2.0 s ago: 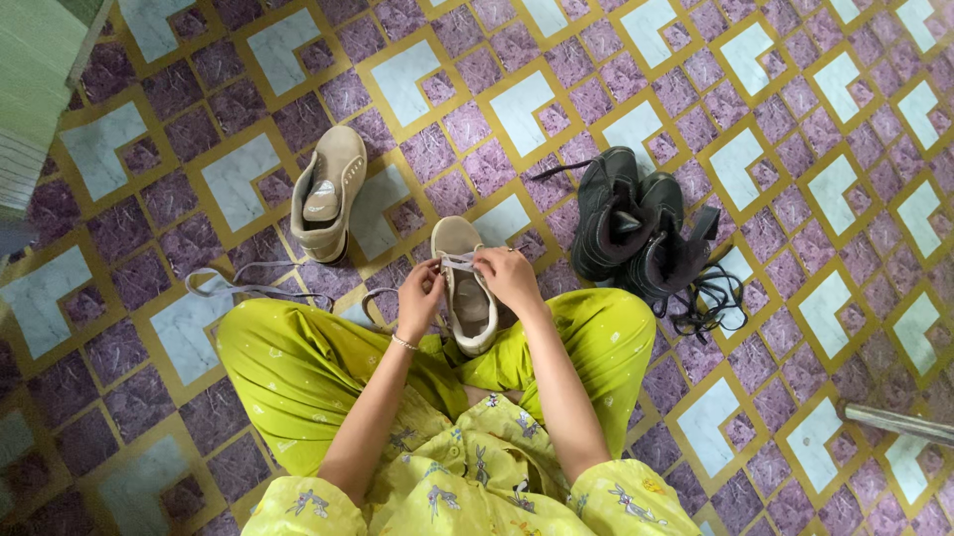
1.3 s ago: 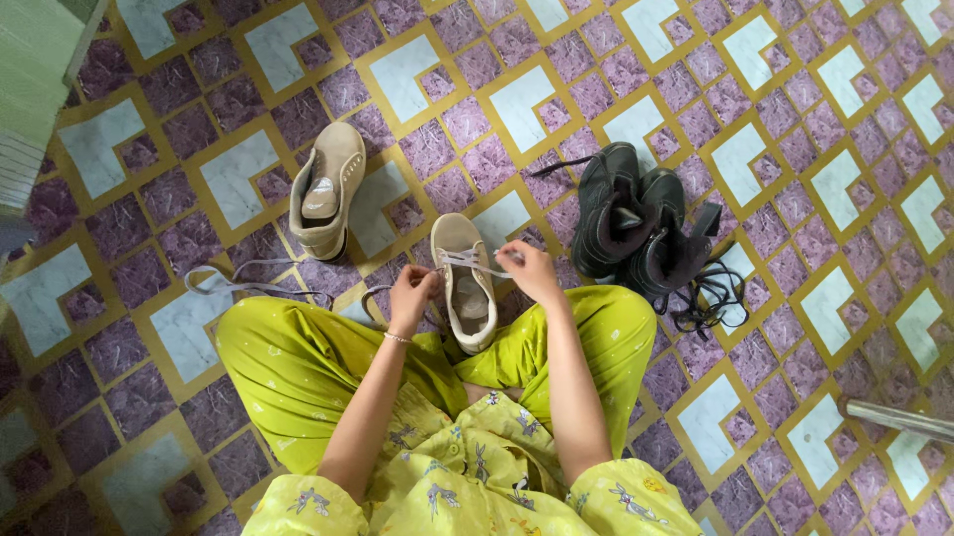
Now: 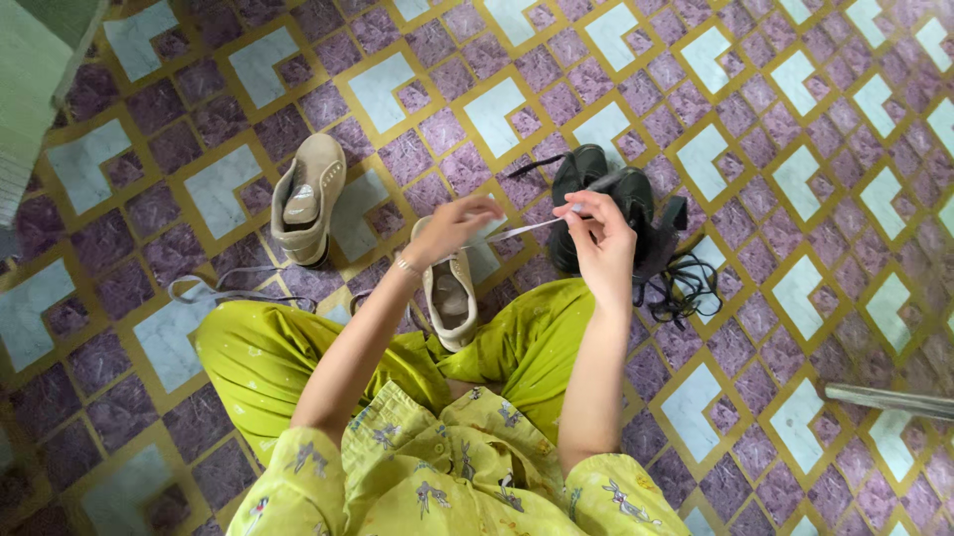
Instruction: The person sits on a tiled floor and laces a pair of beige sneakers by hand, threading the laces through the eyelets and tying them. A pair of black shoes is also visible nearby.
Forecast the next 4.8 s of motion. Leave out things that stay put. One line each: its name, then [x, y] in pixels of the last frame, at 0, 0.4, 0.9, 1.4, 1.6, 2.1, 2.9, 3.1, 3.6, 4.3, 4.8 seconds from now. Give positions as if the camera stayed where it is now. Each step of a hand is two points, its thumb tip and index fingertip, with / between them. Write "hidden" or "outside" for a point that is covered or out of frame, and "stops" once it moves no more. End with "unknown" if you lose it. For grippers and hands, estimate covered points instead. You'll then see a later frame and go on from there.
light grey shoelace: [507, 234] [556, 227] [586, 195] [438, 247] [434, 257] [451, 260] [454, 261] [453, 258] [462, 262] [456, 256] [463, 261]
left hand: [490, 216]/[501, 214] [547, 215]/[545, 243] [577, 168]/[584, 171] [435, 152]/[457, 146] [440, 230]/[445, 227] [449, 271]/[447, 264] stops
right hand: [567, 214]/[570, 197] [592, 217]/[619, 180] [664, 234]/[680, 191] [501, 232]/[515, 211] [443, 282]/[460, 248] [472, 270]/[471, 262] [470, 270]/[468, 260] [473, 264]/[467, 261] [506, 266]/[505, 267] [466, 270]/[468, 259] [502, 261]/[500, 270]

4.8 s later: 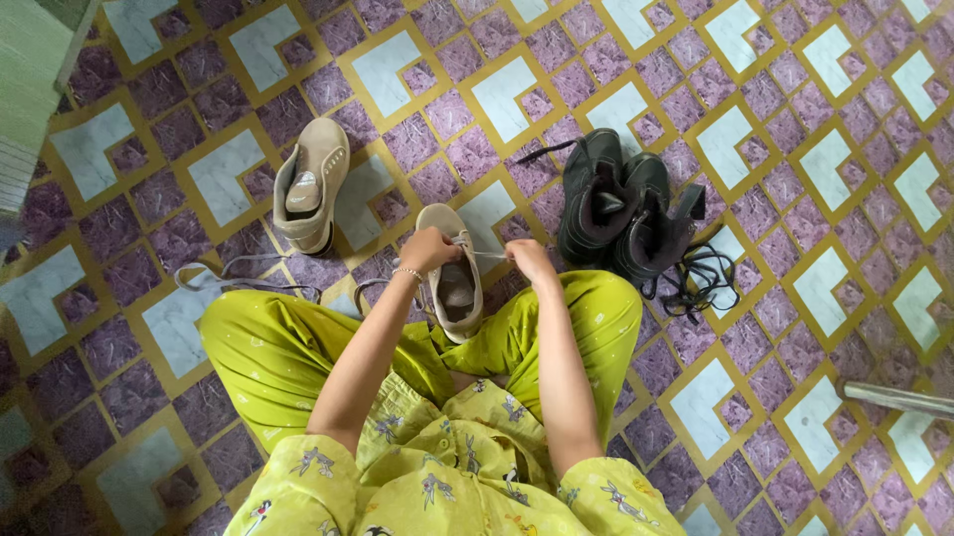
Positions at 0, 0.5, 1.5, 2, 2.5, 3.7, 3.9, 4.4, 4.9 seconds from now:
light grey shoelace: [468, 249] [460, 241] [460, 243] [449, 248] [446, 247] [447, 248] [449, 247] [448, 247] [457, 250]
left hand: [457, 252]/[452, 247] [455, 250]/[450, 248] [456, 253]/[452, 252] [402, 240]/[409, 233] [416, 243]/[418, 235] [430, 236]/[431, 232] [437, 249]/[433, 243] [428, 228]/[431, 237] [440, 247]/[442, 242]
right hand: [508, 249]/[506, 258] [473, 249]/[473, 244] [474, 252]/[472, 246] [510, 255]/[511, 264] [476, 263]/[477, 250] [486, 255]/[484, 258] [483, 256]/[478, 254] [481, 255]/[482, 253] [496, 261]/[494, 251]

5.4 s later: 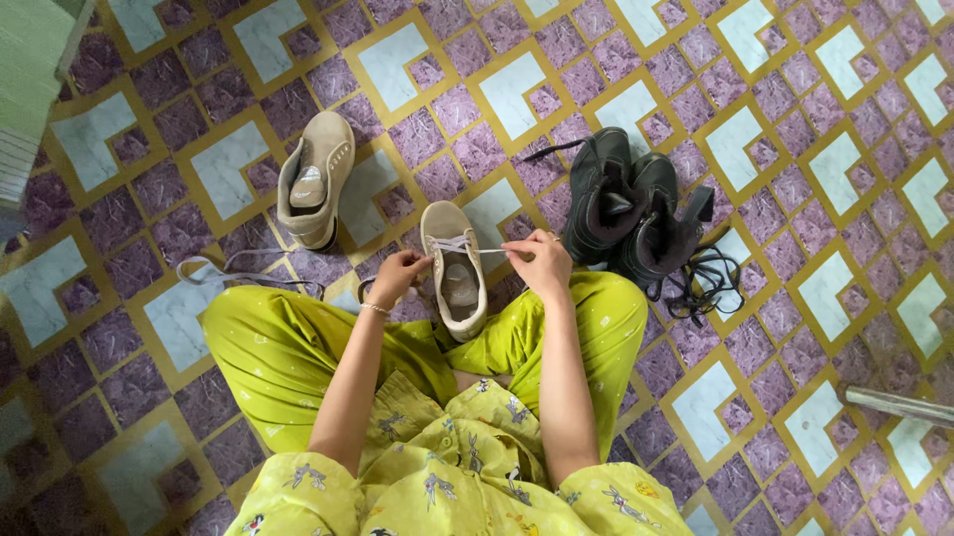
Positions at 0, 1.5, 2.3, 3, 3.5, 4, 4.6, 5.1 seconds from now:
left hand: [431, 258]/[428, 266] [332, 270]/[331, 267] [395, 251]/[384, 241] [432, 270]/[429, 260] [430, 269]/[429, 259] [429, 268]/[428, 257] [428, 268]/[429, 258] [432, 269]/[431, 248]
right hand: [509, 253]/[506, 244] [599, 259]/[591, 254] [560, 190]/[569, 165] [448, 245]/[447, 236] [453, 243]/[458, 234] [459, 241]/[463, 235] [455, 247]/[459, 238] [457, 249]/[462, 241]

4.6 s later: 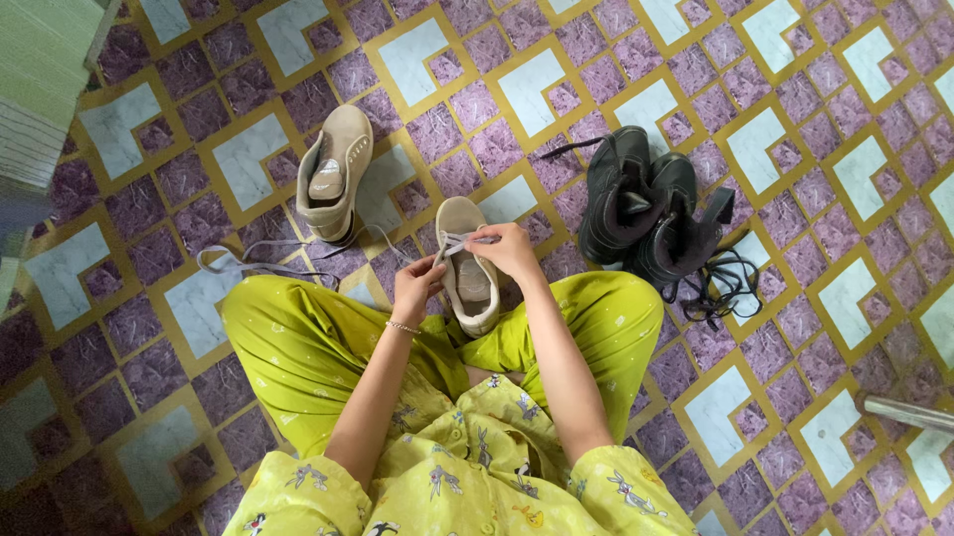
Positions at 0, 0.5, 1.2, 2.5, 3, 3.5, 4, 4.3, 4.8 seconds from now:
left hand: [440, 266]/[442, 257] [445, 268]/[444, 247] [445, 265]/[431, 246] [371, 310]/[368, 308] [424, 266]/[423, 254] [418, 285]/[417, 290] [446, 261]/[443, 260] [443, 277]/[438, 278] [443, 270]/[439, 266]
right hand: [468, 246]/[472, 238] [470, 248]/[475, 241] [457, 253]/[459, 246] [487, 231]/[481, 227] [488, 259]/[496, 221] [486, 280]/[502, 224] [484, 265]/[489, 230] [489, 265]/[492, 233] [488, 265]/[484, 236]

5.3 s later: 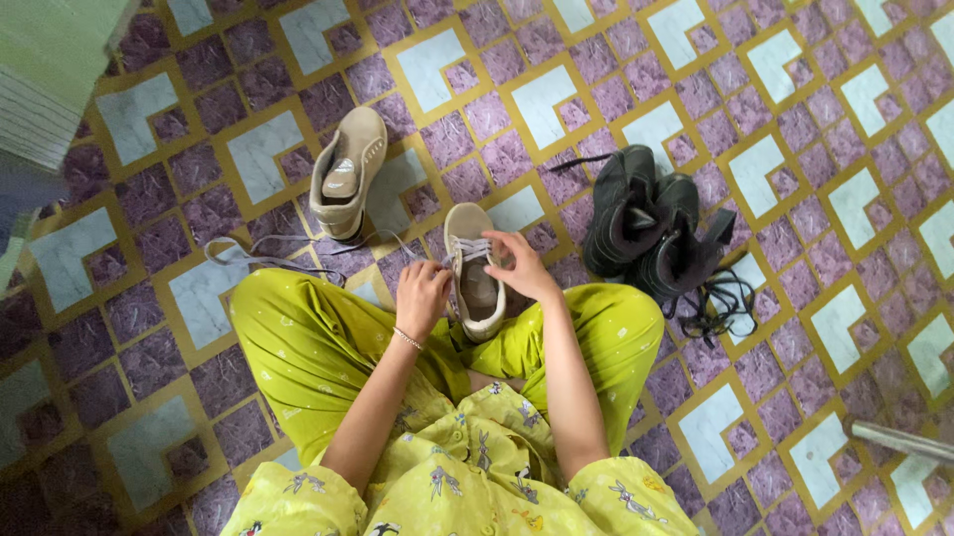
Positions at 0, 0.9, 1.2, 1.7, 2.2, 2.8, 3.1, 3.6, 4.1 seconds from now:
light grey shoelace: [468, 249] [476, 239] [491, 253] [584, 277] [640, 286] [587, 271] [581, 271] [588, 232] [488, 245]
left hand: [449, 281]/[448, 275] [448, 267]/[443, 263] [437, 265]/[431, 267] [562, 266]/[565, 257] [618, 286]/[624, 295] [610, 265]/[621, 273] [625, 278]/[620, 291] [583, 234]/[585, 229] [487, 245]/[486, 239]
right hand: [491, 267]/[487, 234] [509, 227]/[503, 223] [581, 253]/[571, 250] [635, 286]/[628, 286] [663, 297]/[664, 287] [657, 282]/[658, 274] [647, 289]/[651, 281] [488, 273]/[508, 245] [498, 266]/[502, 252]

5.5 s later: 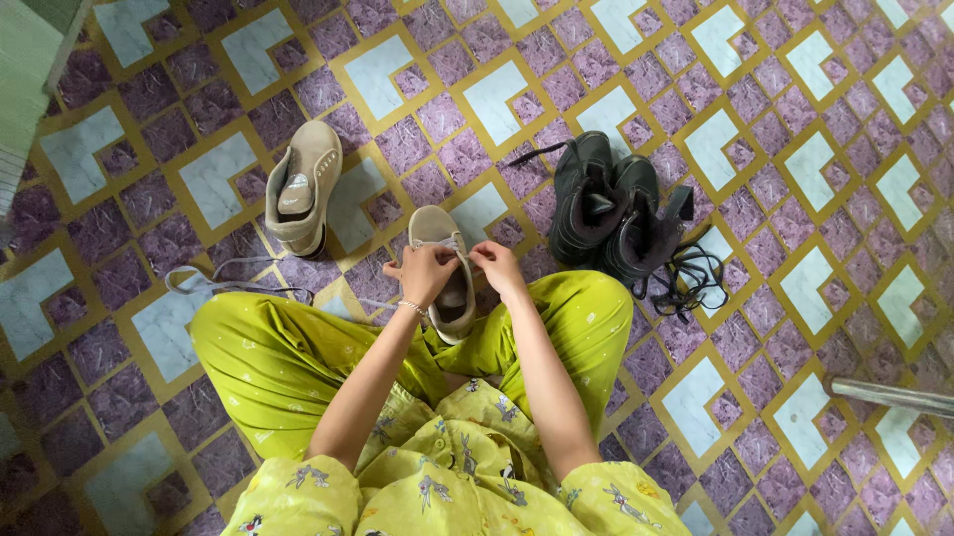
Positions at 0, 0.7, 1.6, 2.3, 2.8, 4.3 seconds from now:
left hand: [458, 261]/[453, 256] [394, 259]/[401, 249] [413, 259]/[417, 253] [417, 267]/[416, 271] [416, 270]/[413, 275] [440, 260]/[439, 251]
right hand: [473, 254]/[472, 252] [586, 285]/[591, 282] [466, 258]/[464, 253] [485, 265]/[484, 260] [460, 256]/[460, 252] [466, 262]/[466, 254]

